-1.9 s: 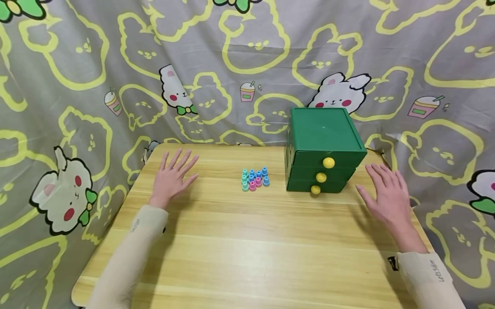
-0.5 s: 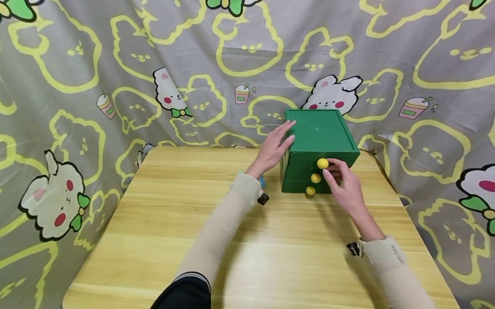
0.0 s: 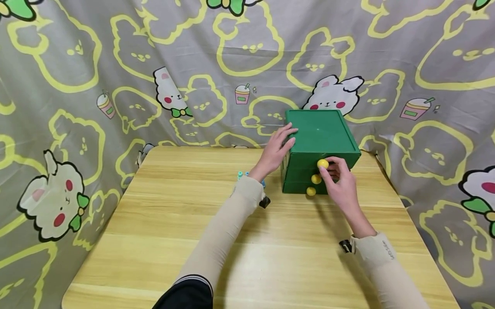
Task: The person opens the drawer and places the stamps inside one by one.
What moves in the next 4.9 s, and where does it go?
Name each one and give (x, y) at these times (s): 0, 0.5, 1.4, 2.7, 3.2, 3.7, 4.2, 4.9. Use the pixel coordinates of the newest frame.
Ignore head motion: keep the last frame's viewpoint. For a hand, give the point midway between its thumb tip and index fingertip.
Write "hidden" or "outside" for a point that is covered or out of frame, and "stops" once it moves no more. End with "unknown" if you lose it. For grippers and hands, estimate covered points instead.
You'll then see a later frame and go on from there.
green top drawer with yellow knob: (323, 160) (322, 160) (323, 161) (325, 166) (326, 168) (327, 169) stops
right hand: (326, 164) (325, 164) (325, 166) (328, 174) (329, 178) (330, 181) (332, 184) (333, 188)

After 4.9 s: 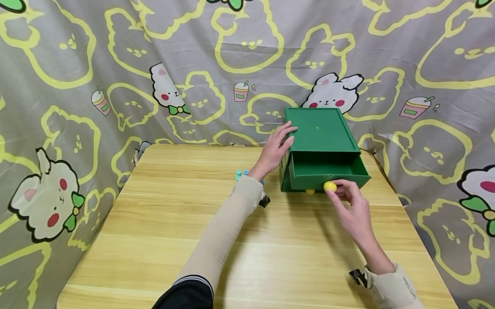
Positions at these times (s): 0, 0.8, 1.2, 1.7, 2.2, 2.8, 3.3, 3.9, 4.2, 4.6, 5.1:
left hand: (296, 132) (296, 131) (296, 132) (290, 135) (289, 143) (285, 144) (265, 155) (264, 178) stops

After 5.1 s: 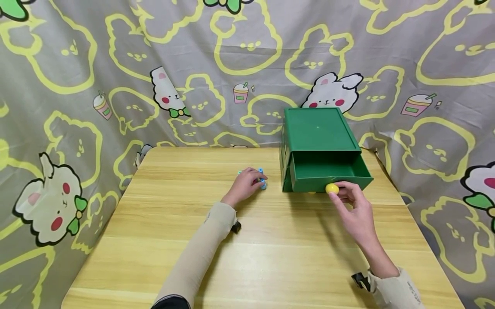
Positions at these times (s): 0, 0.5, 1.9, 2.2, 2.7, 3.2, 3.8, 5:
small blue stamp: (263, 184) (262, 182) (282, 157) (291, 160) (300, 160) (318, 154) (336, 152) (334, 168)
left hand: (267, 181) (264, 179) (286, 153) (296, 156) (306, 158) (324, 153) (343, 149) (340, 166)

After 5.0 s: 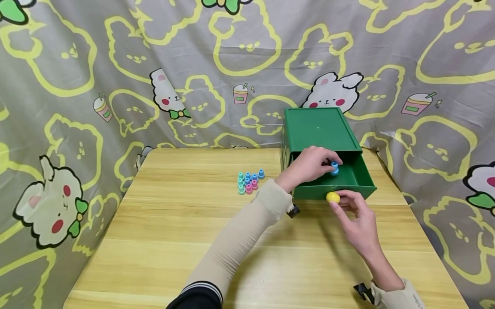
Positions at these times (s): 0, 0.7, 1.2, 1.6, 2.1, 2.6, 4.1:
left hand: (341, 166) (340, 169) (340, 167) (343, 163) (333, 154) (297, 148) (267, 172)

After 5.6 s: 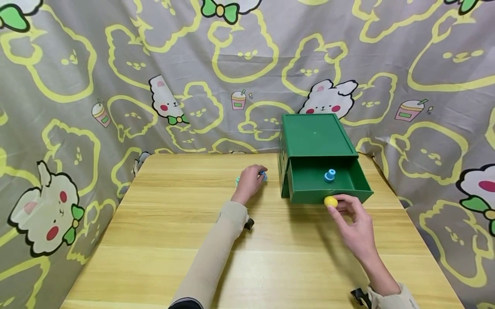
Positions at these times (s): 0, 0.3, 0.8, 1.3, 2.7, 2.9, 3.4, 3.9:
small blue stamp: (263, 177) (267, 173) (273, 171) (277, 166) (286, 160) (286, 160) (292, 160) (301, 162)
left hand: (267, 173) (271, 170) (276, 167) (280, 162) (290, 155) (291, 155) (297, 155) (307, 159)

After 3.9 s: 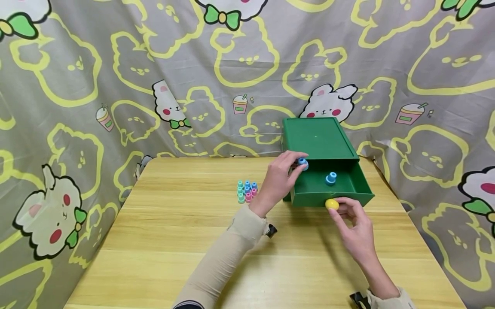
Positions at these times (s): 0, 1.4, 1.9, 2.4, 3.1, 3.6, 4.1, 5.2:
small blue stamp: (302, 164) (328, 170) (328, 174) (326, 177) stops
left hand: (309, 161) (335, 170) (335, 174) (332, 178) (330, 178) (330, 179) (335, 175) (266, 169)

